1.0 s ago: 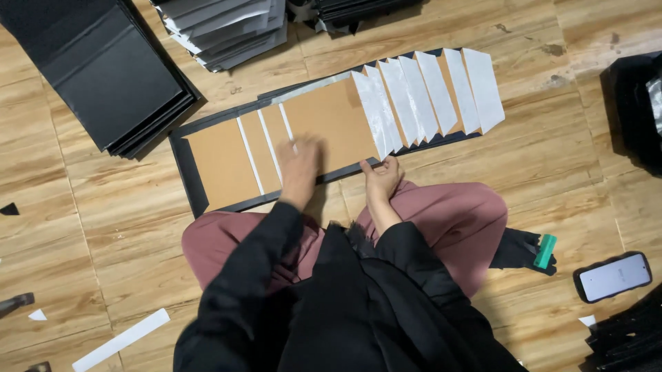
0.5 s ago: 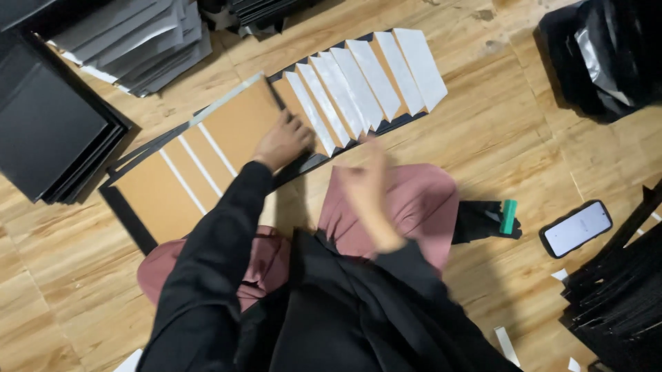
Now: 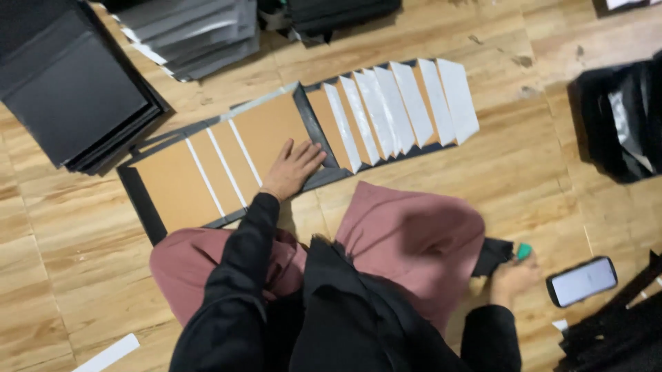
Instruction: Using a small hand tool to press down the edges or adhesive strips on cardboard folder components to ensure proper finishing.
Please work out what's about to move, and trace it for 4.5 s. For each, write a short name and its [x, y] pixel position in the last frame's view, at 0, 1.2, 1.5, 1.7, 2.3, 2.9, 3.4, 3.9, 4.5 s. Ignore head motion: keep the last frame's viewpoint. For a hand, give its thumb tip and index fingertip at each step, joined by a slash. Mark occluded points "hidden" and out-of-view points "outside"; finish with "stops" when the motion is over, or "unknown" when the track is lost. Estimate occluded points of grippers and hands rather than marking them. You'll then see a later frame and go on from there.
black-covered cardboard folder cover: [228, 165] [225, 167] [220, 167] [219, 160] [220, 166] [225, 168] [231, 185] [193, 286] outside
small green hand tool: [523, 252] [321, 166] [327, 148] [297, 96] [319, 177] [326, 150] [333, 198] [298, 301] [182, 163]
left hand: [315, 169]/[326, 152] [306, 167]/[314, 146] [297, 164]/[296, 132] [297, 163]/[296, 130] [293, 162]/[280, 130] [209, 195]/[175, 174] [207, 188]/[172, 184] [109, 271]/[103, 246] [60, 123]/outside
right hand: [517, 254]/[529, 250] [325, 174]/[329, 162] [329, 157]/[335, 145] [308, 112]/[312, 100] [325, 183]/[326, 172] [315, 161]/[335, 148] [324, 202]/[334, 186] [304, 264]/[302, 266] [205, 165]/[177, 141]

